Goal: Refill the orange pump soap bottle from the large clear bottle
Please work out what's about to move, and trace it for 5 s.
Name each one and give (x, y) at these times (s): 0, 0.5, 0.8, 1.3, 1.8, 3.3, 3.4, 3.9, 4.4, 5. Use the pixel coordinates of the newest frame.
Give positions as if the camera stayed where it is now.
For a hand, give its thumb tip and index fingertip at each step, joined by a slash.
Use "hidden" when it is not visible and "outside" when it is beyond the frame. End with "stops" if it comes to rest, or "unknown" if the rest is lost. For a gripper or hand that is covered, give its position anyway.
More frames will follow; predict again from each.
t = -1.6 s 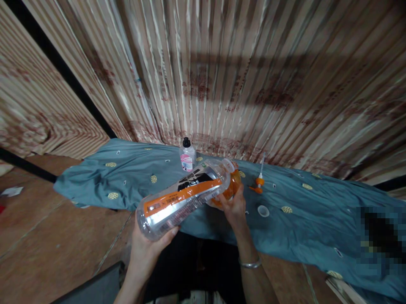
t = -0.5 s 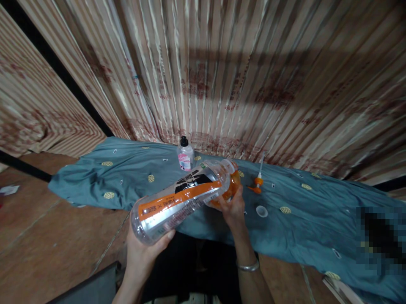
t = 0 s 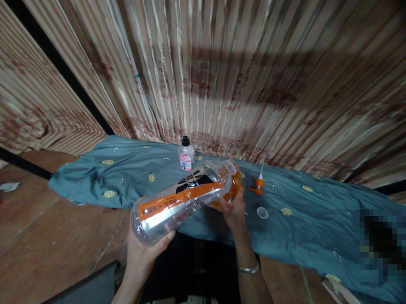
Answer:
left hand: (172, 225)/(151, 205) (169, 225)/(149, 204) (171, 224)/(146, 200) (171, 224)/(146, 202) (170, 225)/(144, 200) (168, 224)/(146, 201) (168, 224)/(145, 201) (168, 222)/(147, 199) stops

